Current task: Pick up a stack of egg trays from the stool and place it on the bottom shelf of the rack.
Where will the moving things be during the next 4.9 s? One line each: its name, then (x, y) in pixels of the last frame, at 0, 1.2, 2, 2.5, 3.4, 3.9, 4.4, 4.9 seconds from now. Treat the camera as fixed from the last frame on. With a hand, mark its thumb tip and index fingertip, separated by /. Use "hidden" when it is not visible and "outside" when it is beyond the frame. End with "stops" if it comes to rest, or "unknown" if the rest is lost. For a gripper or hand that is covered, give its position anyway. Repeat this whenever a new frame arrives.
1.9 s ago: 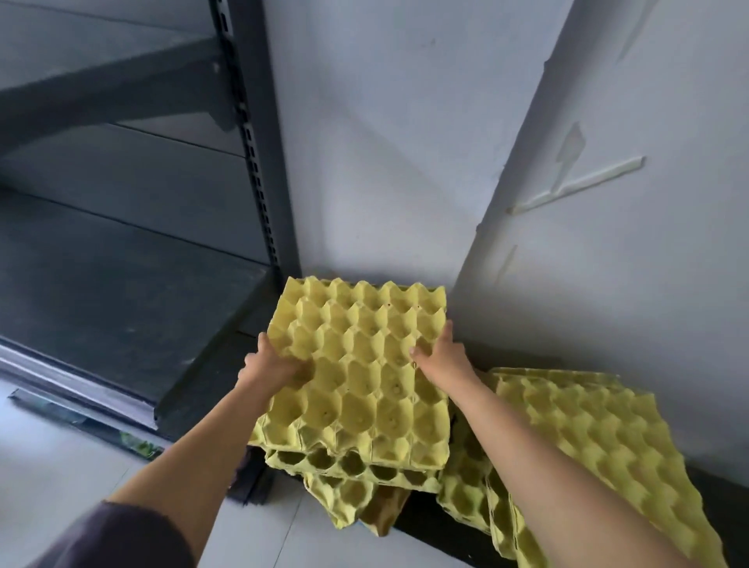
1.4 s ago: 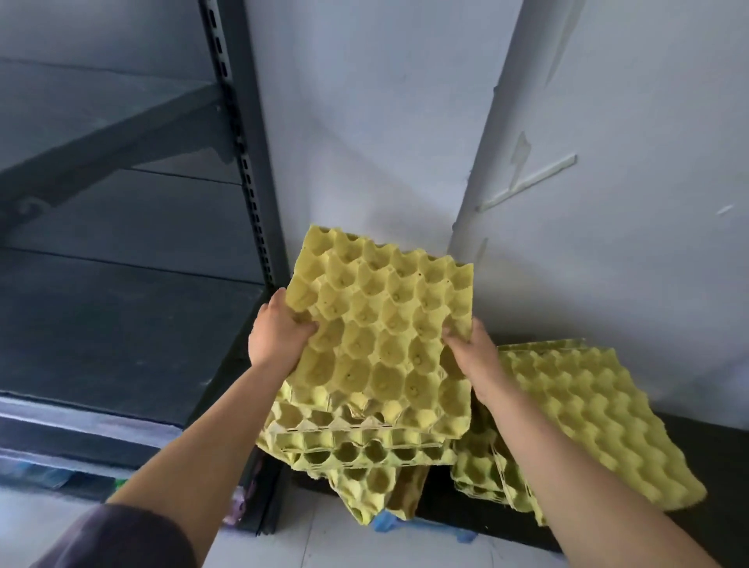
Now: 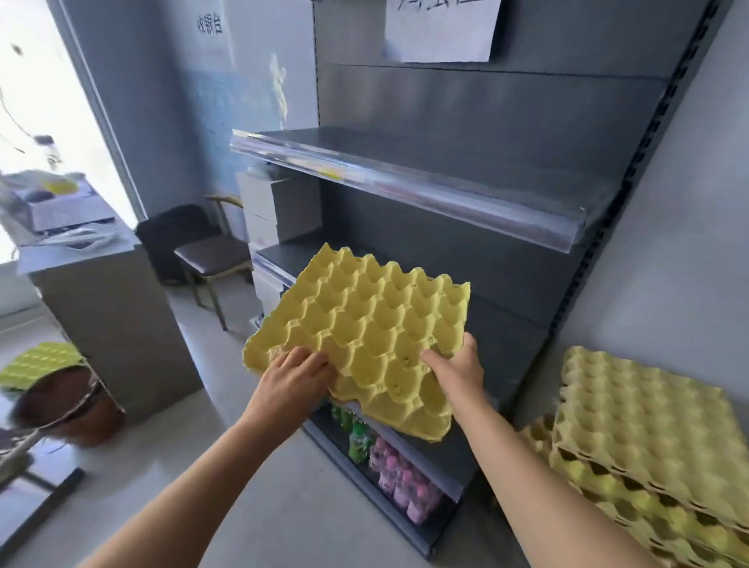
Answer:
yellow egg tray stack: (369, 330) (325, 228) (305, 230) (300, 227) (352, 234) stops
left hand: (309, 400)/(326, 379) (292, 257)/(295, 238) (291, 254)/(301, 245) (293, 255)/(305, 245) (506, 310)/(517, 310) (701, 370)/(711, 371) (670, 395)/(670, 395) (594, 425)/(586, 388)
right hand: (423, 350)/(460, 330) (350, 262)/(364, 263) (317, 264)/(336, 261) (315, 262)/(330, 257) (550, 347)/(566, 352) outside outside (728, 484)/outside

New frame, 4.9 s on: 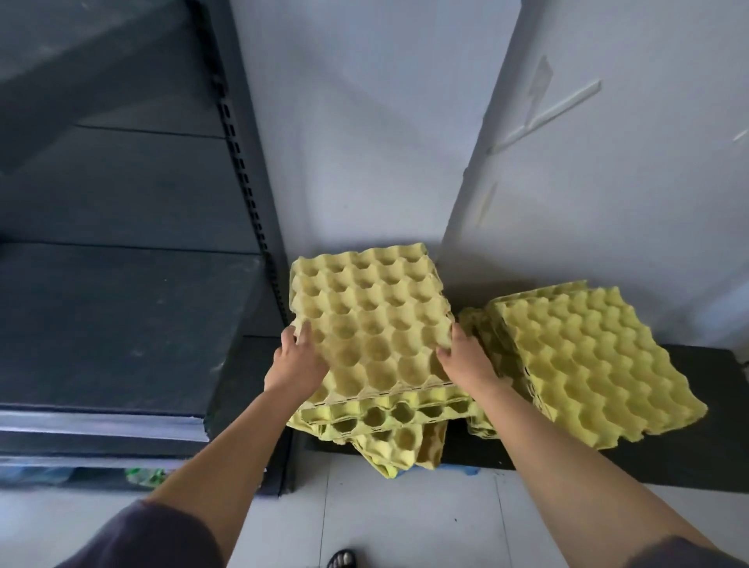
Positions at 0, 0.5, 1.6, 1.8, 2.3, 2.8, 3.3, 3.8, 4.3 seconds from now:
pale yellow egg tray stack: (370, 319) (375, 314) (223, 296) (174, 292) (144, 309) (135, 308) (110, 313) stops
left hand: (323, 360)/(306, 319) (312, 349)/(297, 342) (159, 428)/(149, 366) (70, 434)/(67, 370) (57, 370)/(63, 330) (75, 379)/(91, 332) (236, 340)/(245, 344) (339, 371)/(338, 344) (337, 384)/(300, 343)
right hand: (436, 346)/(454, 321) (451, 341)/(470, 326) (289, 354)/(320, 314) (208, 343)/(247, 305) (152, 340)/(180, 307) (124, 370)/(134, 335) (307, 354)/(306, 338) (439, 360)/(442, 335) (429, 362)/(460, 332)

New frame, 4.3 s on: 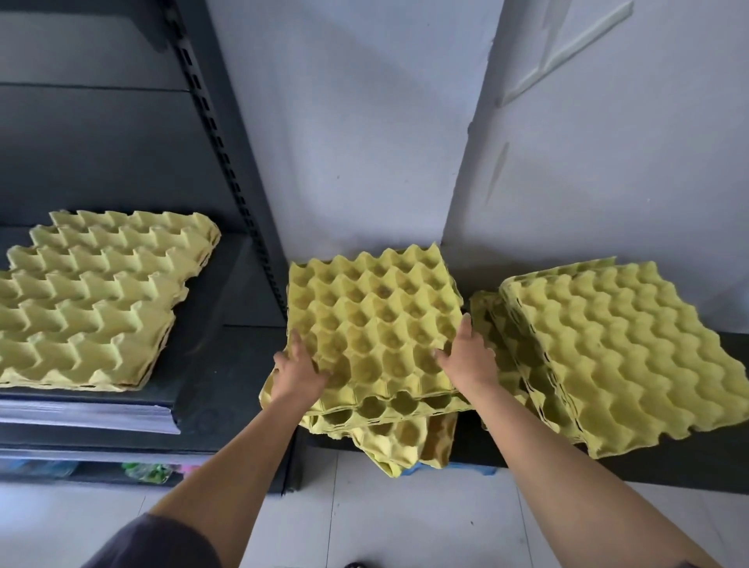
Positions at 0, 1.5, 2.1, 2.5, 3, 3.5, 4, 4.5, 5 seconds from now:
yellow egg tray stack: (374, 326) (258, 317) (69, 292) (46, 268) (59, 277) (73, 273) stops
yellow egg tray stack: hidden (374, 359) (374, 359) (374, 359) (374, 359) (374, 359) (374, 359) (374, 359) (383, 342)
left hand: (329, 372)/(288, 327) (100, 406)/(66, 356) outside outside outside outside/(31, 276) (259, 344)/(276, 337) (334, 376)/(340, 346) (338, 383)/(314, 367)
right hand: (433, 347)/(469, 313) (365, 364)/(425, 313) (142, 324)/(220, 272) (68, 298)/(150, 260) (73, 306)/(126, 282) (113, 302)/(143, 277) (366, 343)/(372, 314) (438, 367)/(450, 337) (462, 364)/(475, 363)

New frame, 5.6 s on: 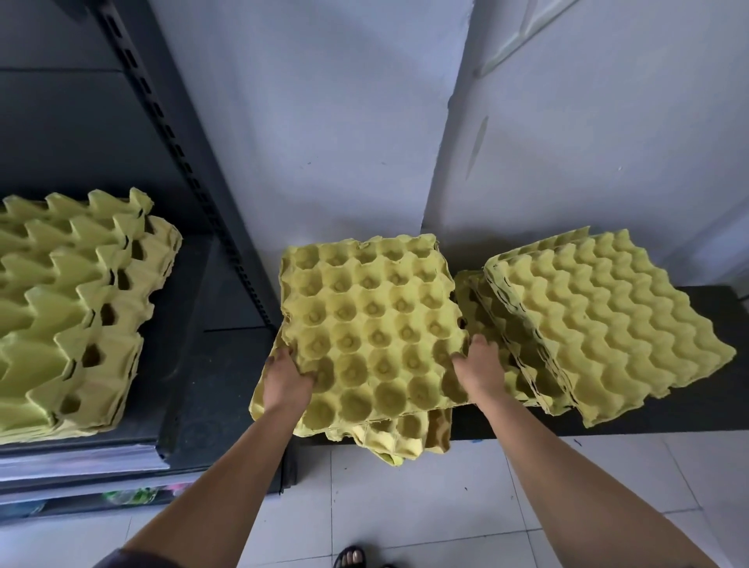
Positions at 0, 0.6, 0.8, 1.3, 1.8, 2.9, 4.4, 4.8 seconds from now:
yellow egg tray stack: (370, 330) (359, 315) (365, 297) (324, 352) outside outside outside outside
left hand: (315, 374)/(290, 352) (304, 366)/(280, 339) (302, 348)/(280, 322) (169, 474)/(134, 426) unknown
right hand: (454, 355)/(465, 345) (450, 333)/(456, 326) (463, 326)/(473, 317) (465, 417)/(491, 369) outside outside outside outside

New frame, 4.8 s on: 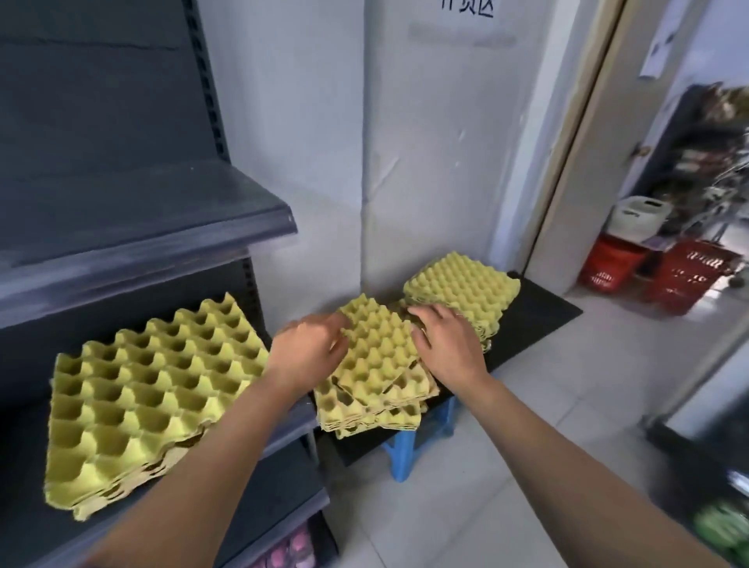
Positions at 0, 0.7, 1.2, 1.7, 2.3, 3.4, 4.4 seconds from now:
yellow egg tray stack: (372, 345) (372, 345) (372, 345) (371, 330) (382, 280) (196, 354) (154, 374)
left hand: (347, 330)/(350, 317) (403, 277)/(402, 274) (369, 351)/(346, 342) (365, 343)/(335, 354) (376, 288)/(342, 289) (266, 392)/(239, 351) (238, 345)/(226, 335)
right hand: (413, 324)/(411, 309) (441, 274)/(434, 268) (413, 321)/(408, 309) (415, 320)/(412, 314) (441, 271)/(434, 262) (296, 328)/(290, 304) (270, 313)/(267, 294)

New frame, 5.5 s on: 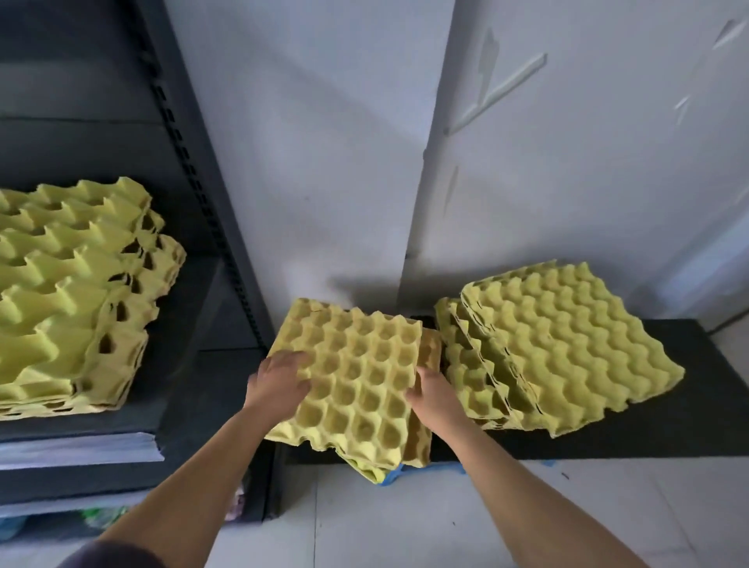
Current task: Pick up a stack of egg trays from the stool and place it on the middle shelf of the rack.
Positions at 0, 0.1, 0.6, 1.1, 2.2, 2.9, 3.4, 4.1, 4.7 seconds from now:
pale yellow egg tray stack: (349, 377) (348, 380) (348, 381) (351, 376) (353, 382) (354, 382) (355, 378) (355, 367) (384, 338)
left hand: (311, 377)/(308, 349) (306, 379)/(291, 347) (293, 389)/(265, 377) (288, 397)/(265, 380) (300, 390)/(278, 381) (299, 391)/(285, 383) (300, 378)/(271, 385) (288, 371)/(269, 385) (288, 336)/(280, 351)
right hand: (405, 387)/(415, 367) (400, 388)/(411, 379) (421, 404)/(415, 397) (421, 404)/(427, 395) (414, 398)/(421, 399) (424, 397)/(424, 392) (418, 381)/(418, 392) (420, 397)/(419, 374) (478, 373)/(481, 353)

